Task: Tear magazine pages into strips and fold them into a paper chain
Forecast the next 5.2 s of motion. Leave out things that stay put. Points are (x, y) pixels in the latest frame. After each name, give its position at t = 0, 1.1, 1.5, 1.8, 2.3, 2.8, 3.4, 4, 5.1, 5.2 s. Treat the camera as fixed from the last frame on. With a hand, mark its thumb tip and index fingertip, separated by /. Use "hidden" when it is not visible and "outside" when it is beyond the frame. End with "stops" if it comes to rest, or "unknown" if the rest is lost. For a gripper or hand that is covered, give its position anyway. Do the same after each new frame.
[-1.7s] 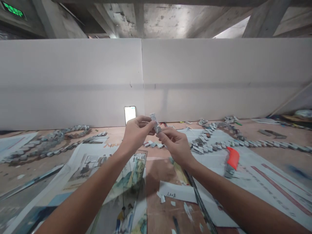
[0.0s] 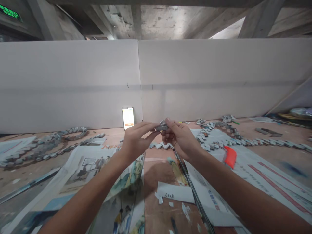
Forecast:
small folded paper link: (162, 126) (159, 126) (149, 131) (145, 127) (142, 125) (134, 123) (141, 119) (145, 118) (133, 108) (149, 123)
clear plastic set square: hidden hidden hidden hidden (137, 184) (137, 180) (190, 150) hidden (186, 160) (184, 171)
left hand: (159, 132)/(162, 126) (158, 131)/(159, 126) (151, 132)/(152, 132) (146, 129)/(146, 130) (142, 125)/(142, 126) (134, 123)/(135, 124) (142, 118)/(137, 125) (142, 117)/(139, 120) (132, 111)/(129, 113) (146, 123)/(142, 122)
right hand: (167, 119)/(165, 130) (162, 130)/(163, 127) (163, 135)/(160, 132) (166, 166)/(162, 157) (142, 179)/(141, 172) (145, 190)/(148, 174) (186, 150)/(182, 143) unknown

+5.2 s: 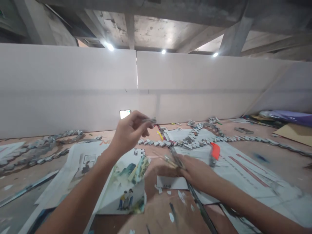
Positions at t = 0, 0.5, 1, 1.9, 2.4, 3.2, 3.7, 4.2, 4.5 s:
small folded paper link: (152, 122) (156, 128) (157, 127) (155, 140) (155, 142) (151, 152) (149, 119) (150, 121) (151, 119)
long zigzag paper chain: (162, 144) (162, 144) (162, 144) (162, 144) (162, 144) (154, 141) (162, 133) stops
clear plastic set square: (179, 164) (182, 157) stops
magazine page with green landscape illustration: (125, 181) (125, 181) (125, 181) (125, 181) (128, 181) (111, 197) (120, 185) stops
newspaper sheet with drawing of people: (76, 170) (76, 170) (76, 170) (76, 170) (76, 170) (58, 189) (73, 178) stops
left hand: (150, 121)/(146, 121) (157, 130)/(155, 129) (156, 128)/(157, 129) (155, 142)/(155, 139) (150, 150)/(146, 138) (127, 141)/(125, 140) (139, 124)/(139, 122) (144, 121)/(142, 119) (148, 122)/(144, 120)
right hand: (182, 168)/(176, 157) (158, 131)/(156, 128) (160, 130)/(157, 128) (158, 140)/(156, 140) (157, 144)/(158, 144) (153, 153)/(154, 153) (152, 119)/(151, 120) (152, 119)/(154, 122) (155, 117)/(155, 119)

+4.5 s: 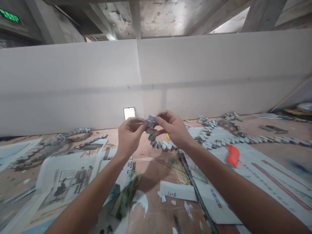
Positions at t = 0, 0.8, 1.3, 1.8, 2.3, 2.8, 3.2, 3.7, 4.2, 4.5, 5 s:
small folded paper link: (152, 119) (150, 122) (141, 125) (144, 124) (147, 125) (145, 122) (143, 123) (145, 123) (144, 120) (145, 120) (154, 124)
long zigzag paper chain: (158, 144) (161, 147) (162, 149) (169, 147) (170, 148) (170, 149) (167, 151) (165, 148) (159, 155) (161, 156) (155, 155)
left hand: (148, 123)/(144, 120) (146, 120)/(146, 120) (140, 120)/(142, 117) (143, 124)/(149, 115) (146, 126)/(151, 117) (145, 126)/(148, 117) (147, 125)/(146, 120) (148, 125)/(149, 125) (144, 120)/(149, 127) (145, 120)/(153, 120) (152, 124)/(156, 120)
right hand: (156, 117)/(156, 119) (151, 127)/(152, 121) (157, 123)/(156, 123) (154, 124)/(154, 121) (154, 124)/(153, 123) (153, 127)/(155, 123) (152, 132)/(152, 124) (153, 132)/(150, 125) (153, 127)/(149, 127) (146, 135)/(146, 136) (145, 132)/(147, 135)

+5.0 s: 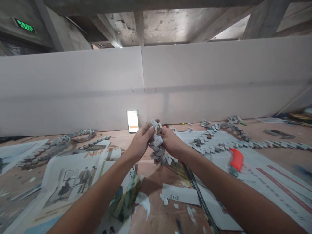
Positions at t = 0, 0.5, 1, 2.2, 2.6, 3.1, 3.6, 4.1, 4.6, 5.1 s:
small folded paper link: (157, 125) (164, 115) (164, 122) (158, 123) (155, 123) (157, 130) (156, 131) (160, 133) (156, 132) (154, 129)
long zigzag paper chain: (159, 153) (154, 147) (145, 157) (146, 158) (151, 155) stops
left hand: (155, 126)/(159, 122) (133, 114)/(134, 117) (143, 126)/(147, 119) (154, 130)/(153, 128) (149, 129)/(150, 129) (155, 138)/(155, 132) (150, 129)/(149, 129) (153, 137)/(159, 134) (154, 137)/(156, 136) (151, 132)/(150, 132)
right hand: (148, 134)/(150, 136) (163, 121)/(161, 113) (161, 126)/(161, 120) (158, 126)/(157, 119) (157, 126)/(155, 119) (160, 128)/(153, 126) (157, 133)/(151, 131) (155, 132)/(151, 135) (156, 132)/(155, 139) (151, 134)/(152, 134)

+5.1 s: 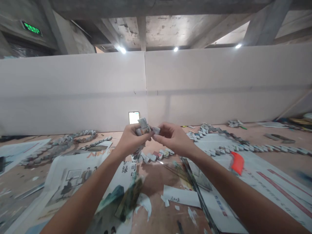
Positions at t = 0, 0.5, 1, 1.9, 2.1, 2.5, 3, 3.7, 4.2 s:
small folded paper link: (156, 131) (161, 128) (156, 130) (165, 128) (165, 128) (166, 130) (163, 127) (159, 124) (158, 123)
left hand: (154, 134)/(152, 133) (149, 141)/(153, 137) (160, 143)/(158, 142) (150, 129)/(152, 134) (151, 130)/(152, 133) (152, 129)/(153, 133) (155, 130)/(153, 129) (153, 128)/(151, 124) (150, 121)/(154, 126)
right hand: (154, 136)/(155, 135) (163, 126)/(161, 122) (158, 132)/(159, 129) (168, 131)/(160, 127) (168, 132)/(160, 126) (169, 133)/(161, 130) (171, 133)/(160, 133) (168, 132)/(154, 127) (168, 134)/(154, 129)

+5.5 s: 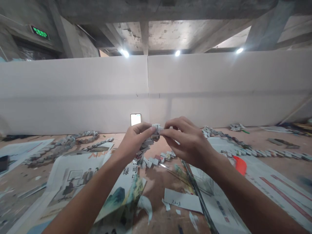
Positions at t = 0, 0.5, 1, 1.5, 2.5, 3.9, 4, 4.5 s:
long zigzag paper chain: (154, 161) (155, 160) (155, 160) (154, 161) (154, 161) (158, 160) (158, 160) (161, 159)
left hand: (157, 128)/(157, 131) (157, 135)/(158, 133) (155, 134)/(151, 128) (155, 132)/(149, 127) (156, 133)/(153, 125) (161, 135)/(162, 132) (161, 135)/(161, 130) (165, 137)/(165, 129)
right hand: (170, 135)/(161, 136) (166, 130)/(165, 130) (165, 127)/(167, 130) (164, 127)/(168, 129) (168, 127)/(170, 129) (168, 127)/(173, 123) (167, 127)/(173, 123) (166, 127)/(167, 126)

